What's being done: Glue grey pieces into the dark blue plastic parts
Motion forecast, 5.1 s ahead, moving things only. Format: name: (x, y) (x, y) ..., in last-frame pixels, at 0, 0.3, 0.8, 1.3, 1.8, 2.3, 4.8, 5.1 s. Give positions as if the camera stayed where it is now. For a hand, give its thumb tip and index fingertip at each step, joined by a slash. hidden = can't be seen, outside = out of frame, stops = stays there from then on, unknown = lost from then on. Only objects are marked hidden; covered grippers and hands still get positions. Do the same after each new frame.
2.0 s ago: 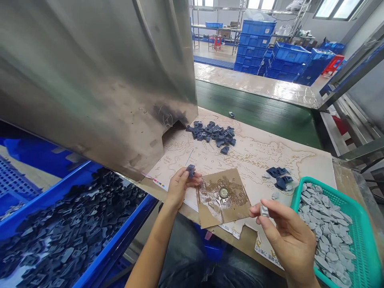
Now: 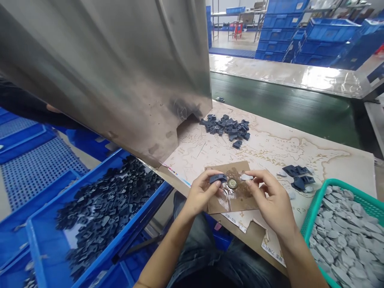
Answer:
dark blue plastic part: (217, 178) (224, 191) (226, 197) (223, 194) (259, 159) (275, 109) (248, 107) (248, 107)
small grey piece: (246, 177) (247, 192) (241, 198) (235, 197) (285, 172) (303, 122) (253, 110) (253, 110)
left hand: (223, 180)/(222, 175) (227, 188)/(228, 190) (229, 194)/(230, 195) (230, 191)/(229, 194) (231, 137)/(230, 135) (237, 147)/(238, 146) (222, 138)/(223, 137) (226, 141)/(228, 140)
right hand: (248, 178)/(243, 176) (247, 193)/(242, 187) (243, 199)/(237, 194) (237, 197)/(232, 194) (286, 172)/(284, 172) (304, 122)/(309, 123) (351, 242)/(348, 234) (353, 255)/(349, 256)

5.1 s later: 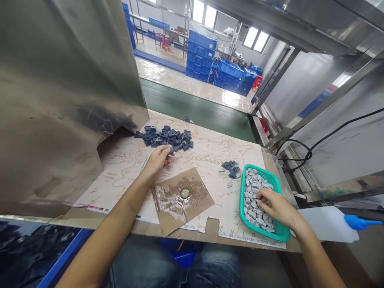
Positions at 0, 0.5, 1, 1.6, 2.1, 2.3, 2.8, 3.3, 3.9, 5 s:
dark blue plastic part: (171, 150) (171, 151) (165, 153) (149, 183) (158, 183) (159, 191) (175, 195) (152, 191) (157, 196) (180, 205)
small grey piece: hidden hidden (233, 190) (172, 184) (184, 173) (193, 171) (201, 180) (183, 185) (185, 180) (194, 193)
left hand: (171, 149)/(172, 148) (170, 150)/(171, 149) (167, 152)/(167, 151) (157, 182)/(155, 181) (167, 186)/(164, 183) (166, 191)/(163, 188) (174, 189)/(176, 190) (159, 188)/(151, 185) (163, 194)/(157, 188) (185, 203)/(180, 198)
right hand: (260, 201)/(258, 203) (261, 207)/(256, 204) (237, 189)/(241, 195) (182, 183)/(188, 189) (191, 173)/(196, 179) (199, 170)/(201, 173) (200, 179)/(196, 181) (188, 186)/(180, 186) (189, 182)/(182, 177) (195, 186)/(195, 196)

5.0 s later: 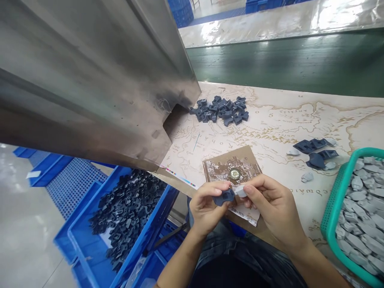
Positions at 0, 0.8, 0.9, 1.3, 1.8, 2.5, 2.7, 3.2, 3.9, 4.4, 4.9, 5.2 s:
dark blue plastic part: (224, 197) (227, 199) (228, 189) (250, 161) (294, 69) (268, 64) stops
small grey piece: (241, 191) (238, 191) (240, 185) (264, 158) (311, 70) (283, 69) stops
dark blue plastic part: hidden hidden hidden hidden (125, 47) hidden hidden hidden (138, 113) (187, 131) (206, 136) (207, 137)
small grey piece: hidden hidden hidden hidden hidden hidden hidden (382, 187) (207, 168) (218, 143) (225, 144) (222, 144)
left hand: (229, 200)/(221, 193) (234, 200)/(229, 196) (234, 197)/(233, 182) (230, 123)/(229, 106) (231, 109)/(233, 106) (236, 124)/(242, 119) (210, 125)/(213, 122) (219, 132)/(222, 129) (222, 132)/(226, 129) (229, 149)/(238, 148) (233, 155)/(240, 152) (233, 157)/(241, 153)
right hand: (241, 184)/(243, 195) (236, 186)/(242, 196) (240, 182)/(242, 191) (274, 158)/(284, 166) (316, 66)/(317, 76) (373, 190)/(366, 185) outside/(365, 191) (373, 193)/(375, 185) (228, 171)/(241, 180) (242, 152)/(247, 150) (241, 154)/(247, 155) (237, 154)/(245, 156)

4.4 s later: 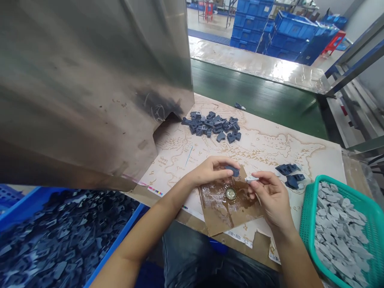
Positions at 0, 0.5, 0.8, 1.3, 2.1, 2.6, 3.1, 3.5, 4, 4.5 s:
dark blue plastic part: (233, 170) (250, 170) (250, 171) (249, 171) (260, 199) (310, 122) (234, 104) stops
small grey piece: (251, 179) (265, 176) (264, 175) (260, 176) (274, 206) (310, 127) (239, 107) stops
dark blue plastic part: hidden hidden hidden hidden (233, 138) (233, 138) (236, 139) (247, 164) (238, 163) (235, 161)
left hand: (236, 174)/(239, 170) (239, 180)/(240, 174) (240, 181)/(241, 174) (240, 183)/(242, 176) (227, 164)/(230, 150) (224, 156)/(228, 141) (222, 154)/(225, 138) (242, 166)/(241, 153) (239, 167)/(240, 153) (234, 160)/(230, 152)
right hand: (251, 179)/(251, 175) (251, 181)/(251, 180) (248, 181)/(249, 180) (247, 180)/(247, 185) (265, 206)/(269, 210) (296, 123)/(297, 128) (235, 129)/(240, 131) (246, 161)/(245, 163) (270, 186)/(262, 168) (325, 208)/(321, 201)

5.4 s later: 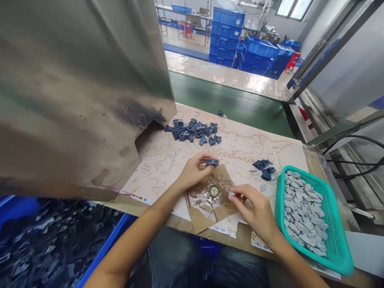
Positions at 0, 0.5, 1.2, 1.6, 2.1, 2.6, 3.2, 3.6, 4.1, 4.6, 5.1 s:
dark blue plastic part: (211, 162) (208, 161) (218, 165) (224, 171) (226, 175) (225, 176) (234, 182) (259, 112) (254, 120) stops
small grey piece: (231, 194) (211, 187) (233, 171) (240, 173) (237, 174) (234, 176) (245, 183) (264, 114) (260, 123) stops
left hand: (215, 168)/(215, 161) (213, 168)/(216, 162) (220, 173)/(222, 167) (220, 177)/(228, 174) (224, 181)/(229, 178) (224, 180)/(229, 179) (219, 176)/(221, 156) (210, 157)/(210, 143) (209, 151)/(206, 137) (203, 145)/(203, 139) (205, 146)/(204, 143)
right hand: (233, 195)/(231, 195) (216, 189)/(213, 190) (237, 176)/(237, 168) (240, 175)/(239, 179) (236, 177)/(237, 178) (232, 180)/(234, 182) (244, 193)/(242, 194) (260, 117)/(263, 122) (283, 137)/(281, 139) (292, 186)/(289, 185) (284, 190)/(275, 189)

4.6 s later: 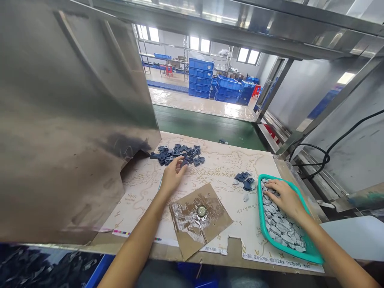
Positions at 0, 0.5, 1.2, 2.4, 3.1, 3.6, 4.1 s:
dark blue plastic part: (182, 163) (184, 164) (191, 162) (213, 191) (212, 191) stops
small grey piece: hidden (250, 193) (196, 204) (222, 184) (221, 184) (219, 185) (217, 184)
left hand: (186, 165)/(185, 159) (188, 165)/(187, 163) (194, 165)/(195, 156) (217, 196)/(217, 193) (216, 196)/(217, 192) (216, 195)/(217, 191) (214, 193)/(215, 191)
right hand: (263, 189)/(263, 189) (251, 191)/(248, 193) (198, 205)/(199, 209) (226, 183)/(224, 190) (224, 186)/(222, 186) (221, 187)/(220, 188) (216, 187)/(217, 191)

